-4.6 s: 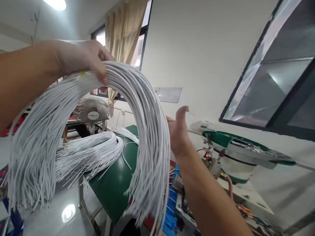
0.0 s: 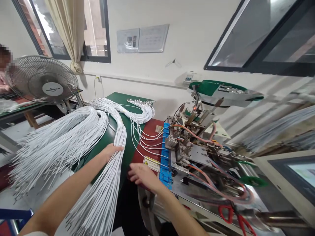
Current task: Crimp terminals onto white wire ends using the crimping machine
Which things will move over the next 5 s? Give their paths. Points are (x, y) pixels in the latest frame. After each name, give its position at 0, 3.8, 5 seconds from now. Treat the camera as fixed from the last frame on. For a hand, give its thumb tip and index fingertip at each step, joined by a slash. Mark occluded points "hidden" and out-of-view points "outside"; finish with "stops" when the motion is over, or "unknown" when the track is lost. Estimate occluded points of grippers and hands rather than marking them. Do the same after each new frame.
taped bundle of white wires: (121, 131) (127, 130) (129, 131)
left hand: (126, 148)/(123, 149) (133, 133)/(131, 131) (132, 171)/(130, 163)

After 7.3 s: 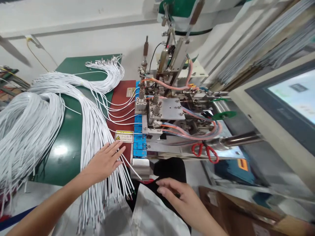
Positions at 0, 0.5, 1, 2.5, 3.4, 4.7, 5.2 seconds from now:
single white wire: (125, 160) (131, 164) (137, 147) (131, 146) stops
left hand: (122, 161)/(127, 148) (136, 169)/(134, 169) (146, 152)/(149, 146) (142, 146)/(145, 149) (143, 147)/(145, 149) (145, 148)/(145, 150) (144, 147)/(146, 142)
right hand: (160, 186)/(155, 189) (163, 176)/(158, 177) (158, 152)/(154, 153) (148, 146)/(146, 149) (147, 146)/(147, 149) (149, 145)/(147, 149) (150, 146)/(148, 150)

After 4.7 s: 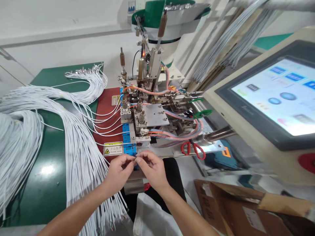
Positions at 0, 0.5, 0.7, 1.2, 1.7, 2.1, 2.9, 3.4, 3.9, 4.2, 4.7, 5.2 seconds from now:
single white wire: (120, 164) (121, 164) (122, 163) (119, 157) (118, 157) (117, 156) (117, 151) stops
single white wire: hidden hidden hidden hidden hidden hidden (120, 189) (124, 171) (121, 167) (121, 166) stops
left hand: (135, 161)/(135, 163) (134, 160)/(136, 153) (134, 160)/(134, 153) (126, 158)/(132, 158) (126, 157)/(130, 159) (125, 157)/(129, 160) (122, 187)/(119, 192) (136, 168)/(141, 156) (135, 164)/(138, 167) (134, 163)/(137, 165) (133, 163)/(135, 164) (131, 162)/(133, 164)
right hand: (138, 157)/(137, 161) (140, 158)/(138, 162) (141, 158)/(140, 163) (142, 157)/(140, 160) (141, 154)/(140, 160) (140, 152)/(142, 162) (154, 153)/(151, 163) (144, 161)/(141, 165) (141, 162)/(139, 165) (139, 160)/(138, 164) (137, 160)/(136, 163) (138, 159)/(137, 166)

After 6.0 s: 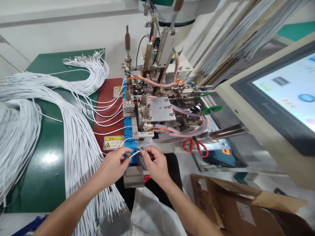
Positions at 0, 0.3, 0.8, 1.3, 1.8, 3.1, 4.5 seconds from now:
single white wire: (122, 161) (120, 154) (119, 153) (120, 151) (118, 146) stops
single white wire: hidden hidden hidden hidden (122, 185) (123, 162) (122, 161)
left hand: (130, 157)/(134, 152) (127, 153)/(131, 155) (127, 153)/(132, 154) (124, 156)/(130, 151) (123, 181)/(121, 185) (137, 160)/(139, 160) (136, 157)/(136, 152)
right hand: (144, 152)/(143, 157) (142, 152)/(142, 156) (141, 148)/(142, 156) (150, 144)/(147, 152) (155, 148)/(150, 158) (143, 157)/(141, 161) (142, 157)/(140, 160)

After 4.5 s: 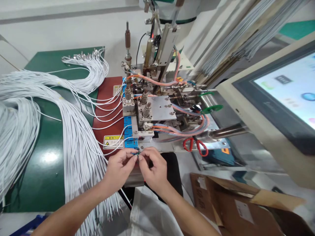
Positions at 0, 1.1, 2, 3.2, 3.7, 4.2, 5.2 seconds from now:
single white wire: (122, 160) (121, 153) (121, 151) (116, 140) stops
single white wire: (123, 191) (123, 191) (123, 191) (126, 167) (124, 164) (122, 162) (121, 161)
left hand: (135, 156)/(136, 151) (123, 153)/(129, 154) (123, 154)/(128, 151) (137, 162)/(140, 158) (136, 161)/(138, 163) (133, 160)/(135, 159) (132, 158)/(132, 158)
right hand: (142, 156)/(140, 160) (142, 147)/(141, 152) (150, 144)/(146, 151) (150, 159)/(146, 158) (143, 159)/(141, 161) (140, 157)/(139, 161) (139, 156)/(138, 162)

